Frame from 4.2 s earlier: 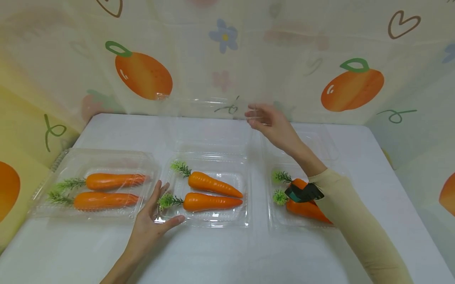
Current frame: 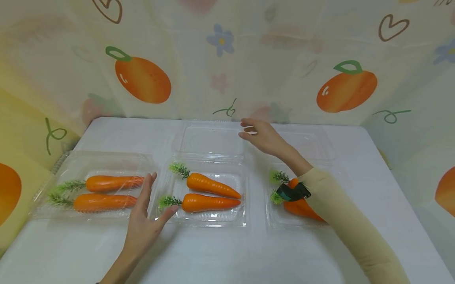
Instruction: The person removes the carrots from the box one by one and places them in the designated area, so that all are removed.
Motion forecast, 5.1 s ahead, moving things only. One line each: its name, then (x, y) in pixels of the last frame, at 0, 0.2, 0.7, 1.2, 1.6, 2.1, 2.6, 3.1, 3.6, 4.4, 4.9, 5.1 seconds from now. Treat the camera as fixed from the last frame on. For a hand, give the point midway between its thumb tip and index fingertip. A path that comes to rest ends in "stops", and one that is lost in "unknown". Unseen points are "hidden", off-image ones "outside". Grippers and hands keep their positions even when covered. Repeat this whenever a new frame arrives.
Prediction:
toy carrot with green leaves: (294, 184) (294, 184) (294, 184) (294, 184) (294, 184) (294, 184) (294, 184) (294, 184) (294, 184) (316, 189) stops
left hand: (161, 189) (157, 185) (167, 181) (193, 184) (218, 186) (249, 191) (267, 199) (275, 206) stops
right hand: (236, 128) (239, 130) (260, 141) (283, 153) (292, 166) (306, 176) (309, 184) (310, 188) (308, 191) stops

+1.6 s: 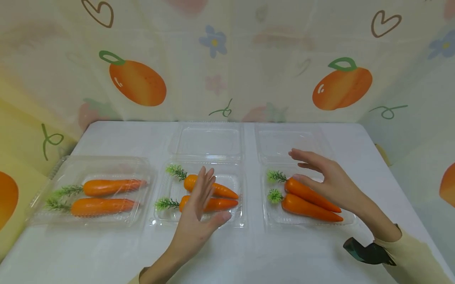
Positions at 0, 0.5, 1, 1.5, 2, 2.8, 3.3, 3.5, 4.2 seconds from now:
toy carrot with green leaves: (307, 194) (307, 194) (307, 194) (307, 194) (307, 194) (307, 192) (306, 192) (308, 191) (319, 178)
left hand: (213, 187) (245, 191) (262, 199) (271, 206) stops
right hand: (287, 165) (302, 174) (305, 183) (307, 186) (304, 190) (303, 194) (301, 193) (304, 192) (319, 183)

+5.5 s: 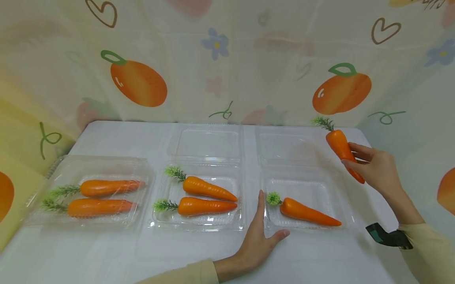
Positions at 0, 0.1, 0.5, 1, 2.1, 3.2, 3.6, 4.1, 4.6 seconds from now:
toy carrot with green leaves: (344, 154) (344, 153) (344, 150) (338, 148) (333, 151) stops
right hand: (340, 153) (340, 151) (339, 147) (334, 147) (332, 150) (327, 165) (311, 181) (301, 195) (296, 207)

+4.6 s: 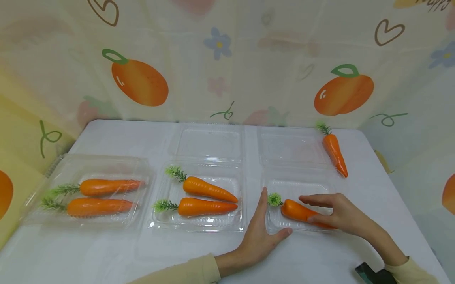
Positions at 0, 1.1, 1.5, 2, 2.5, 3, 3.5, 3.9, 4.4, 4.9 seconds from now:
toy carrot with green leaves: (306, 214) (307, 209) (311, 204) (313, 194) (319, 179) (330, 167) (348, 157) (354, 152) stops
right hand: (297, 209) (296, 209) (301, 203) (303, 192) (312, 180) (326, 167) (341, 152) (347, 144) (349, 140) unknown

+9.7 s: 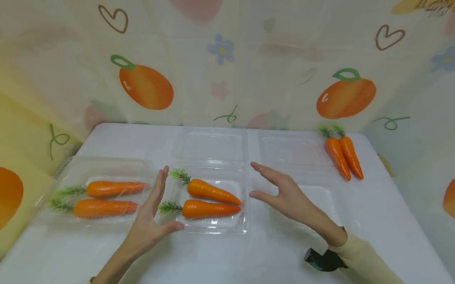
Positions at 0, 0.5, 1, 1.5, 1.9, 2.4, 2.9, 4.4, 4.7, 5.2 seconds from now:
ridged toy carrot with green leaves: (211, 192) (211, 192) (211, 192) (211, 192) (211, 192) (209, 192) (209, 192) (205, 180) (211, 175) (230, 169)
right hand: (246, 178) (237, 181) (235, 178) (219, 175) (206, 180) (198, 187) (200, 190) (201, 179) (208, 176) (226, 169)

